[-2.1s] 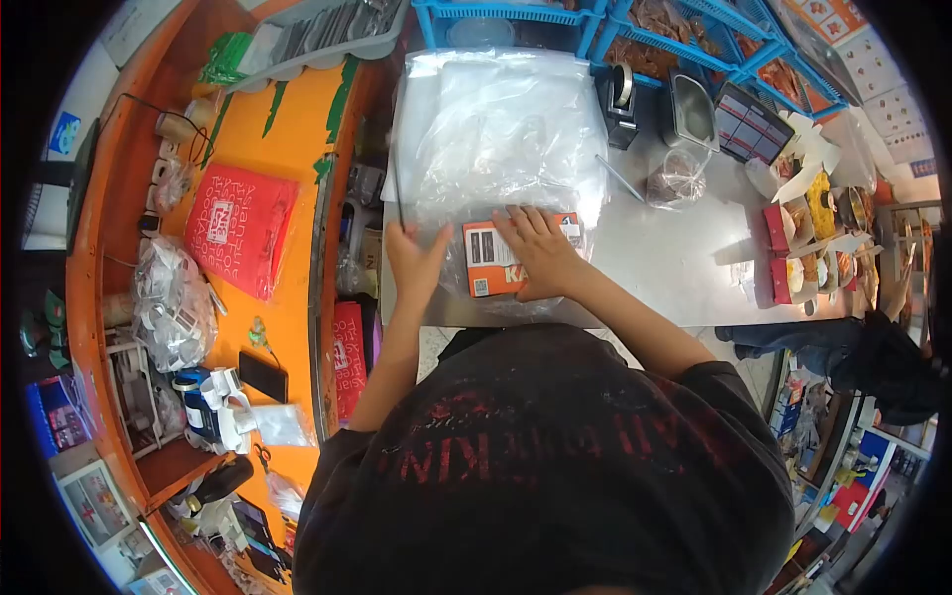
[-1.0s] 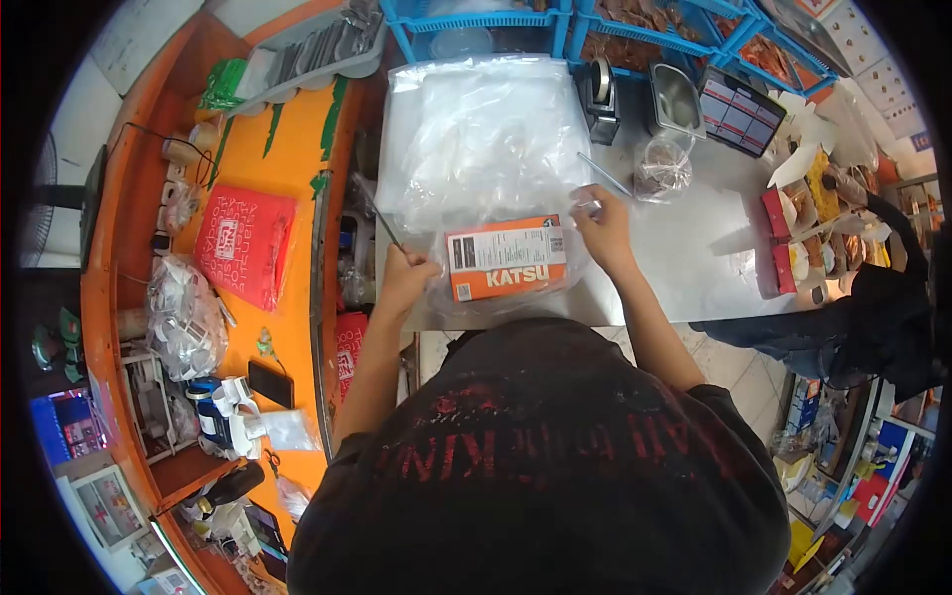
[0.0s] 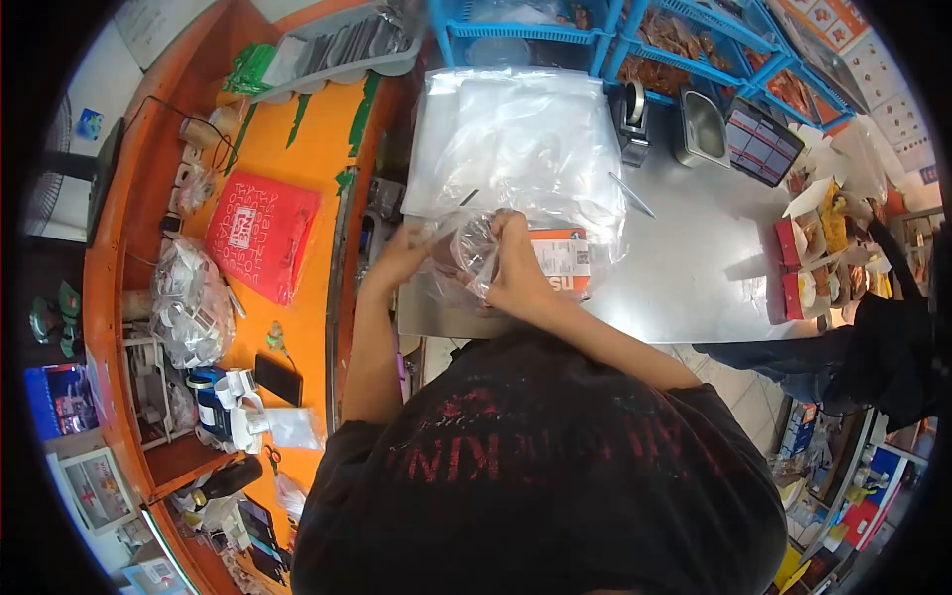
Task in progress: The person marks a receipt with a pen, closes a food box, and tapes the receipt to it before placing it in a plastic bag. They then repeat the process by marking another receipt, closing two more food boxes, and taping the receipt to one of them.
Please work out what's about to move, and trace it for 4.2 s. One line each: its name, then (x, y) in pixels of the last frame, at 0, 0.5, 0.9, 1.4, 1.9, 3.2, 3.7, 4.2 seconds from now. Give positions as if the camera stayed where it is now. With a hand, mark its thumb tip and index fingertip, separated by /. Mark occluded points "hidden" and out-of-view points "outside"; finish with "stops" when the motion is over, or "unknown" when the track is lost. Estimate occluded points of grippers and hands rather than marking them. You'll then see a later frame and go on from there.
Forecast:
orange Katsu food box: (544, 263) (544, 263) (544, 263) (544, 263) (544, 263) (595, 280) (595, 259) (588, 285)
clear plastic bag: (513, 265) (497, 284) (523, 282) (532, 258) (545, 253) (628, 283) (615, 261) (599, 287)
wrapped black cutlery: (449, 213) (355, 193) (507, 173) hidden hidden hidden hidden hidden
wrapped cup of dark sauce: (467, 253) (440, 285) (467, 304) hidden hidden (590, 291) hidden hidden
left hand: (430, 238)/(418, 222) (410, 233)/(398, 228) (456, 267)/(474, 270) (507, 242)/(500, 237) (544, 239)/(528, 230) (472, 261)/(497, 248) (549, 283)/(558, 209) (591, 289)/(593, 282)
right hand: (471, 272)/(491, 226) (447, 281)/(457, 269) (537, 226)/(552, 202) (590, 172)/(588, 166) (718, 181)/(732, 169) (699, 234)/(691, 218) (540, 315)/(542, 300) (513, 208)/(512, 211)

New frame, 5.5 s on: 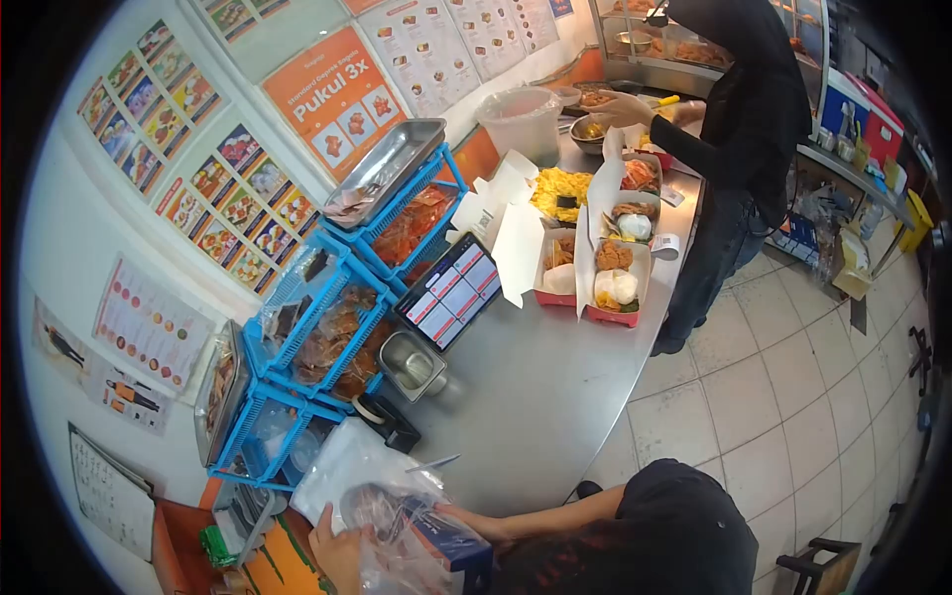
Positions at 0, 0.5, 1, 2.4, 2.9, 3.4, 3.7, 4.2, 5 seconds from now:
orange Katsu food box: (443, 547) (472, 536) (473, 520) (471, 551) (480, 540) (470, 531) (462, 515) (458, 518) (459, 526)
clear plastic bag: (409, 538) (460, 550) (447, 544) (449, 563) (458, 557) (437, 553) (445, 558) (446, 560) (450, 552)
wrapped cup of dark sauce: (372, 510) hidden hidden hidden hidden (437, 580) (456, 576) stops
left hand: (359, 523)/(354, 536) (437, 540)/(430, 548) (448, 544)/(447, 542) (452, 567)/(450, 557) (452, 563)/(446, 550) (440, 541)/(442, 535) (439, 540)/(444, 530) (433, 540)/(434, 536) (437, 539)/(434, 528)
right hand: (433, 502)/(417, 534) (498, 473)/(503, 477) (412, 347)/(416, 344) (459, 524)/(454, 519) (453, 548)/(448, 543) (461, 555)/(450, 546) (455, 554)/(444, 548) (446, 540)/(450, 543) (445, 519)/(446, 524)

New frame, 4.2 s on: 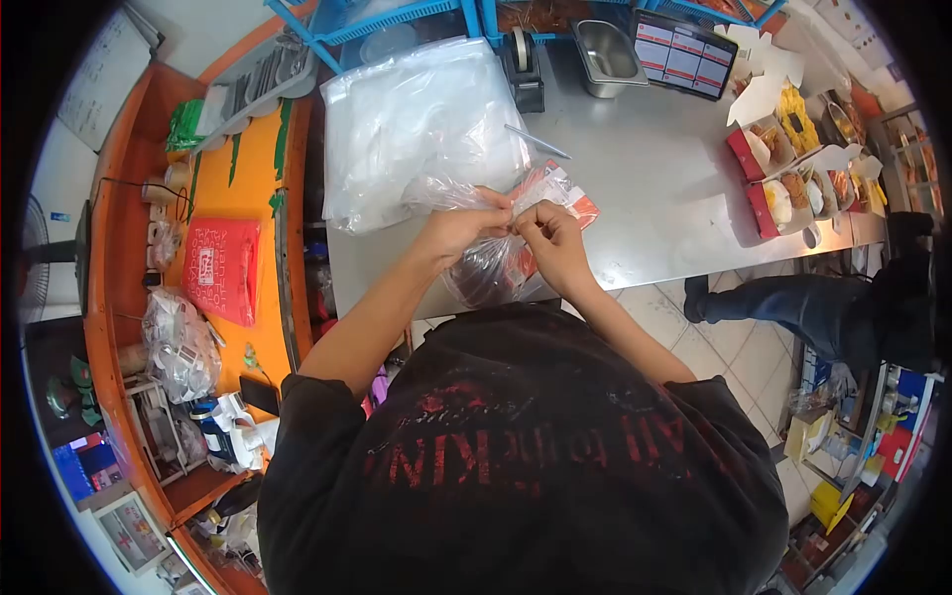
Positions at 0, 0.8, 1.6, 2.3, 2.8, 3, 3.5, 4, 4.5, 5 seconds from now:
orange Katsu food box: (547, 211) (539, 220) (528, 237) (307, 303) (178, 337) (169, 350) (171, 340) (166, 362) (160, 346) (170, 341)
clear plastic bag: (494, 245) (506, 240) (499, 241) (281, 261) (159, 313) (152, 332) (159, 330) (156, 348) (156, 344) (160, 326)
wrapped cup of dark sauce: (482, 271) (479, 279) (476, 273) (248, 264) (150, 322) (144, 339) (156, 342) (145, 343) (146, 340) (156, 336)
left hand: (506, 212)/(508, 208) (514, 213)/(519, 200) (490, 238)/(496, 219) (247, 316)/(274, 262) (159, 355)/(153, 330) (155, 364)/(153, 336) (165, 369)/(166, 336) unknown
right hand: (520, 223)/(516, 230) (536, 202)/(530, 207) (534, 204)/(531, 189) (273, 263)/(263, 260) (165, 307)/(173, 296) (150, 333)/(153, 319) (157, 319)/(159, 311) (168, 366)/(159, 349) (171, 374)/(155, 352) (164, 338)/(160, 310)

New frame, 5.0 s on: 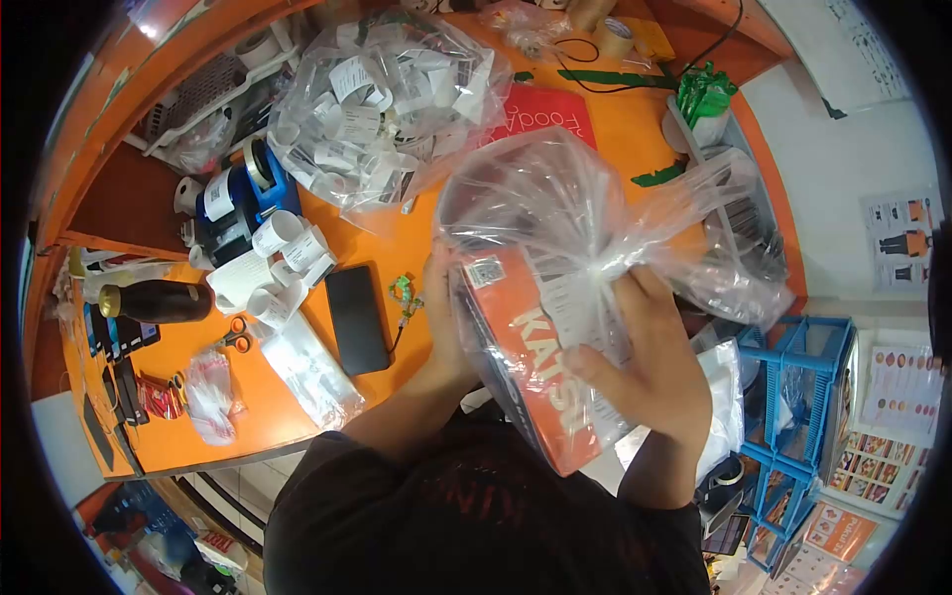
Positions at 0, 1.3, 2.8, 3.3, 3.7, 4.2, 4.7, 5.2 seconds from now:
orange Katsu food box: (547, 354) (491, 353) (635, 156) (745, 209) outside hidden hidden hidden
clear plastic bag: (558, 275) (483, 271) (631, 149) (740, 182) hidden hidden hidden hidden
wrapped cup of dark sauce: (509, 216) (431, 216) hidden hidden hidden hidden hidden hidden
right hand: (566, 359)/(600, 284) (527, 360)/(533, 258) (643, 131)/(651, 131) (779, 138)/(784, 140) unknown

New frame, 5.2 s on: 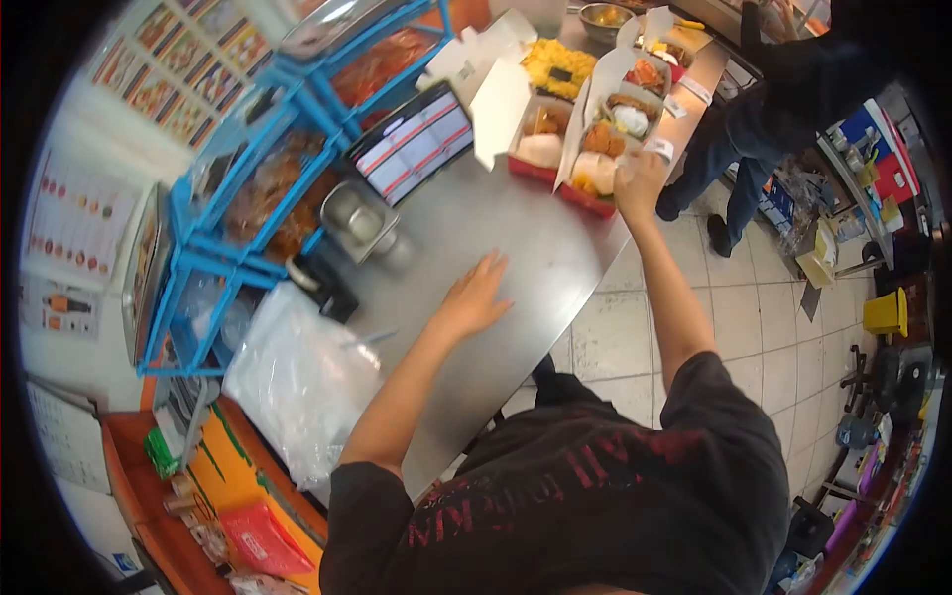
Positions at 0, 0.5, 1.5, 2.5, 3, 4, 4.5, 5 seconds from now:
blue pen: (372, 338) (372, 338) (372, 338) (366, 339) (452, 316) stops
red box of rice and fried chicken: (597, 167) (588, 174) (533, 234) stops
red box of rice and fried chicken: (541, 141) (534, 145) (464, 213) stops
white paper receipt: (659, 149) (659, 149) (628, 148) (426, 384) (411, 353) (397, 319) (394, 319) (398, 301)
left hand: (509, 305)/(506, 261) (544, 188)/(536, 183) (526, 296)/(515, 288) (455, 403)/(444, 390) (435, 360)/(375, 329) (430, 338)/(372, 303) stops
right hand: (621, 170)/(630, 156) (633, 166)/(635, 169) (632, 164)/(625, 155) (405, 352)/(395, 339) (419, 311)/(431, 316) (416, 314)/(422, 314) (426, 308)/(429, 308) (415, 303)/(414, 313)

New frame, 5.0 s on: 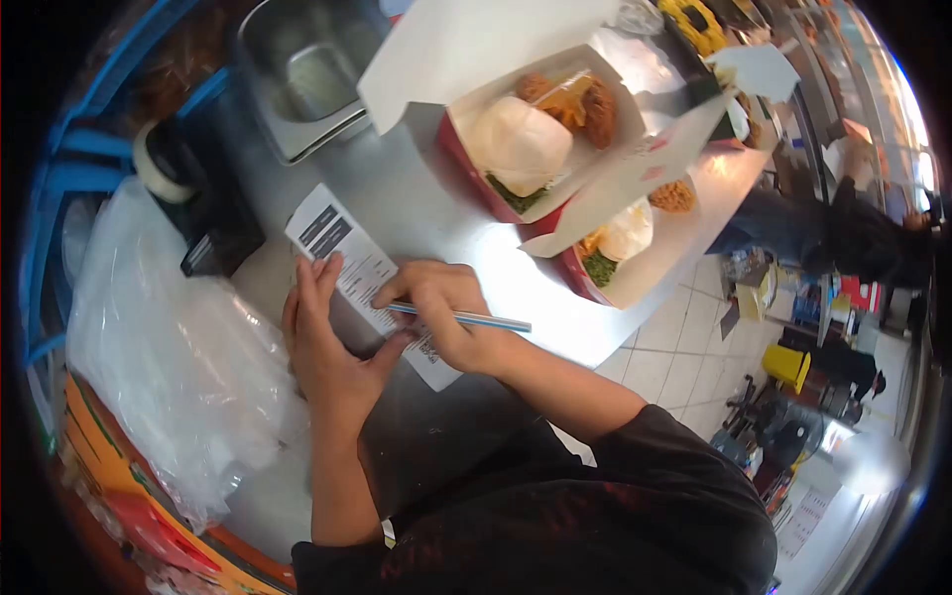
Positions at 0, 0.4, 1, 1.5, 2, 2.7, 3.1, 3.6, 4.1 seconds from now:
blue pen: (458, 317) (540, 282) (644, 479) (761, 202) (792, 129) (760, 211) (758, 218) (722, 227) (761, 174)
red box of rice and fried chicken: (628, 238) (628, 238) (628, 238) (628, 238) (641, 208) (672, 223) (683, 231) (624, 263) (596, 215)
red box of rice and fried chicken: (538, 137) (538, 137) (538, 137) (538, 137) (538, 137) (535, 125) (548, 112) (547, 116) (529, 111)
white paper receipt: (372, 286) (369, 289) (432, 326) (572, 357) (602, 312) (573, 326) (573, 326) (573, 326) (526, 355)
left hand: (408, 331)/(307, 256) (409, 331)/(305, 254) (400, 333)/(319, 258) (508, 362)/(474, 337) (485, 311)/(449, 301) (471, 172)/(461, 162) (507, 140)/(480, 120) (584, 181)/(566, 182) (497, 334)/(461, 320)
right hand: (405, 291)/(391, 304) (466, 250)/(457, 302) (577, 355)/(601, 342) (723, 192)/(712, 190) (737, 128)/(740, 89) (732, 214)/(719, 208) (732, 223)/(722, 219) (691, 220)/(680, 215) (734, 165)/(717, 162)

